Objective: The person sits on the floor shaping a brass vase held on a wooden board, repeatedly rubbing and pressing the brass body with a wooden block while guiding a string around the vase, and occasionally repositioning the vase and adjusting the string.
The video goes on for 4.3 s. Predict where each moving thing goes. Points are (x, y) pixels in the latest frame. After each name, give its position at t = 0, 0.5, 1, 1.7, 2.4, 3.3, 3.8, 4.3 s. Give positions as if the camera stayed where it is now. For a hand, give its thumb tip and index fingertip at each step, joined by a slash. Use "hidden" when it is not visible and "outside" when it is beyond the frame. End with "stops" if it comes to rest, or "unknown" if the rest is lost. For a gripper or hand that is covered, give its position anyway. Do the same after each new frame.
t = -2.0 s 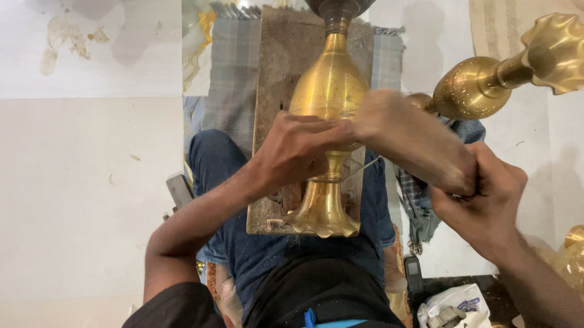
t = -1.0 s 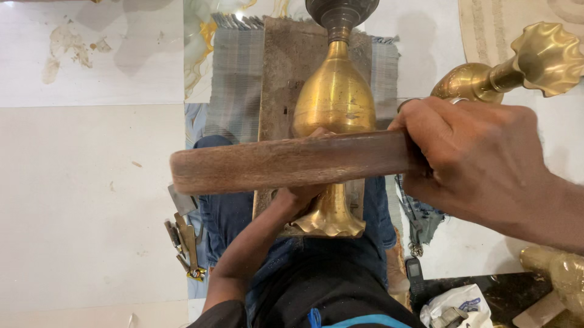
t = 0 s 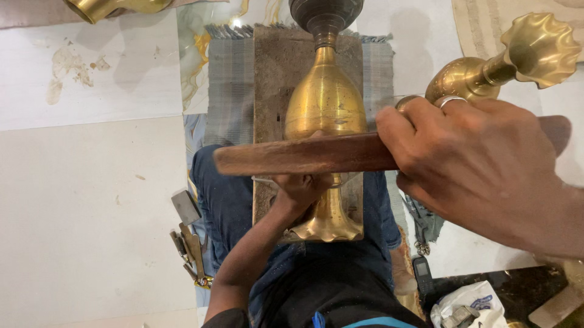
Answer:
long wooden striking block: (383, 150) (404, 115) (447, 158) (422, 189) (441, 213) (463, 120) (388, 121) (360, 119)
small metal engraving chisel: hidden (325, 108) (367, 143) (375, 149) (372, 163) (355, 133) hidden hidden
left hand: (330, 151)/(332, 154) (319, 130)/(326, 109) (340, 153)/(371, 138) (348, 143)/(383, 145) (351, 141)/(373, 157) (334, 134)/(360, 115) (319, 139)/(331, 130) (312, 151)/(319, 132)
right hand: (409, 155)/(417, 127) (380, 168)/(390, 157) (399, 192)/(410, 185) (387, 208)/(396, 206) (405, 202)/(416, 201) (455, 166)/(465, 143) (453, 143)/(453, 119) (426, 139)/(436, 111)

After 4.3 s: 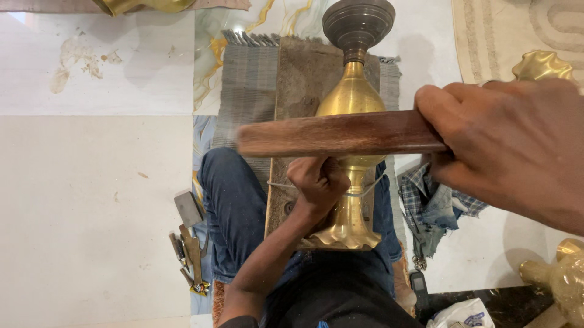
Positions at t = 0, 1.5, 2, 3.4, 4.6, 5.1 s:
long wooden striking block: (383, 132) (387, 132) (418, 107) (435, 188) (442, 176) (478, 147)
small metal engraving chisel: hidden hidden (329, 120) (392, 140) (386, 155) (381, 145)
left hand: (328, 159)/(337, 142) (332, 159)/(342, 150) (336, 136)/(336, 111) (381, 152)/(405, 135) (373, 160)/(405, 152) (357, 152)/(387, 134)
right hand: (446, 155)/(459, 129) (429, 149)/(441, 123) (406, 164)/(413, 139) (411, 212)/(424, 207) (440, 195)/(453, 193) (459, 186)/(477, 176)

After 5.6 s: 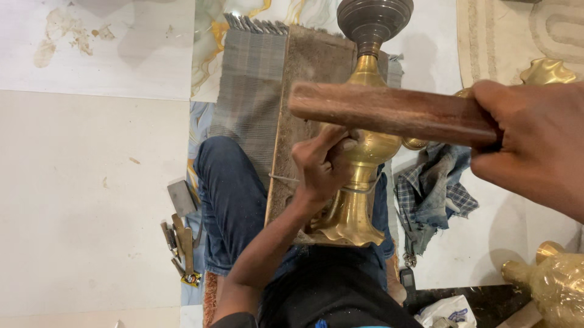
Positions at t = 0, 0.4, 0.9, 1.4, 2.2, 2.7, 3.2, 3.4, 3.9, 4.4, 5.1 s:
long wooden striking block: (420, 116) (399, 115) (378, 122) (418, 145) (437, 212) (449, 166) (442, 150) (439, 140) (415, 115) (403, 125) (402, 145)
small metal engraving chisel: (348, 135) hidden hidden hidden (397, 180) (373, 125) (366, 129) (364, 131) (358, 134) hidden hidden
left hand: (343, 141)/(351, 123) (334, 141)/(339, 131) (334, 149)/(347, 145) (347, 147)/(360, 144) (368, 152)/(397, 167) (366, 149)/(377, 119) (365, 146)/(383, 130) (347, 146)/(368, 131) (345, 148)/(360, 125) (333, 149)/(346, 136) (339, 154)/(343, 156)
right hand: (482, 165)/(481, 133) (467, 136)/(466, 118) (446, 149)/(457, 124) (470, 174)/(479, 152) (438, 195)/(451, 202) (409, 197)/(419, 194) (481, 175)/(498, 161) (485, 178)/(497, 165) (473, 156)/(471, 130) (462, 153)/(466, 128) (447, 166)/(464, 140)

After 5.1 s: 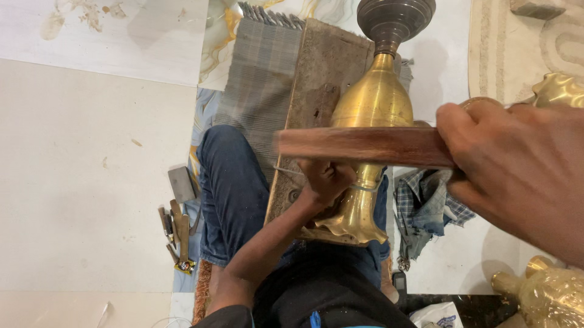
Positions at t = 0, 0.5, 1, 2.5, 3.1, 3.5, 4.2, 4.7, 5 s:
long wooden striking block: (411, 147) (423, 181) (438, 167) (415, 156) (376, 149) (388, 146) (413, 166) (416, 162) (470, 128)
small metal engraving chisel: hidden hidden (368, 137) hidden hidden hidden hidden hidden (339, 128)
left hand: (345, 152)/(348, 155) (362, 162)/(365, 150) (353, 143)/(374, 126) (353, 160)/(351, 154) (342, 154)/(346, 158) (338, 149)/(342, 153) (364, 160)/(358, 140) (343, 141)/(345, 140) (345, 137)/(348, 117)
right hand: (454, 171)/(474, 146) (465, 201)/(467, 170) (458, 202)/(471, 186) (465, 188)/(474, 162) (440, 174)/(461, 148) (439, 173)/(466, 147) (456, 193)/(465, 156) (468, 195)/(477, 171) (419, 157)/(431, 164)

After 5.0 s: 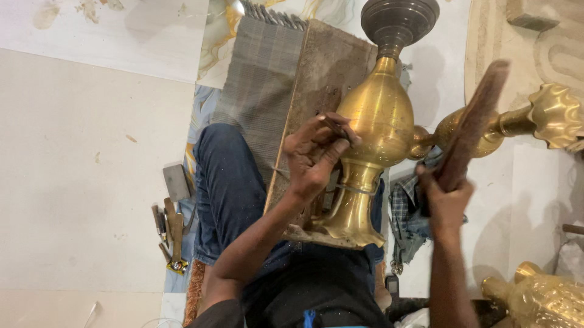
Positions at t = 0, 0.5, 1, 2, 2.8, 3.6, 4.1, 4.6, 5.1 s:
long wooden striking block: (467, 135) (402, 195) (433, 216) (423, 172) (423, 237) (407, 129) (381, 151) (404, 168) (414, 181)
small metal engraving chisel: (339, 130) (391, 153) (395, 171) hidden (375, 176) (347, 144) hidden hidden hidden
left hand: (344, 140)/(348, 120) (361, 155)/(398, 143) (378, 154)/(410, 166) (349, 158)/(351, 157) (362, 169)/(373, 161) (337, 148)/(348, 134) (345, 154)/(345, 151) (350, 152)/(348, 156) (362, 154)/(385, 156)
right hand: (416, 162)/(427, 169) (371, 219)/(382, 210) (391, 224)/(401, 230) (463, 212)/(474, 188) (435, 212)/(453, 207) (438, 183)/(448, 150) (439, 181)/(457, 150) (455, 197)/(458, 173) (424, 210)/(441, 203)

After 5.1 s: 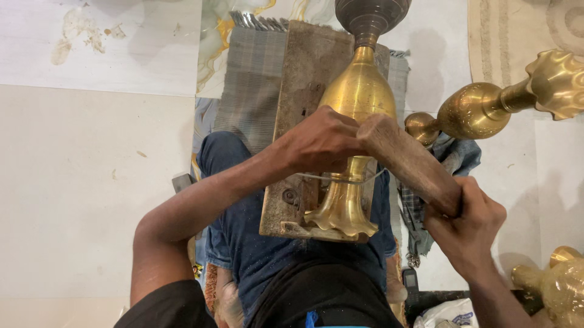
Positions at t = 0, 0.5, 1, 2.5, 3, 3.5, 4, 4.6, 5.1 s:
long wooden striking block: (416, 169) (416, 194) (430, 194) (436, 189) (413, 191) (442, 229) (483, 263) (426, 235) (409, 217)
small metal engraving chisel: hidden hidden (390, 163) (387, 161) (394, 163) (391, 170) (270, 164) (298, 160) (334, 184)
left hand: (358, 147)/(380, 146) (367, 151)/(395, 163) (370, 148)/(403, 158) (359, 149)/(392, 153) (366, 149)/(403, 153) (367, 148)/(399, 162) (280, 172)/(271, 155) (308, 174)/(302, 153) (345, 202)/(345, 177)
right hand: (430, 198)/(446, 189) (410, 201)/(418, 204) (387, 218)/(398, 218) (423, 208)/(442, 206) (384, 221)/(395, 214) (404, 218)/(417, 213) (412, 256)/(425, 248) (404, 226)/(374, 192) (433, 219)/(383, 210)

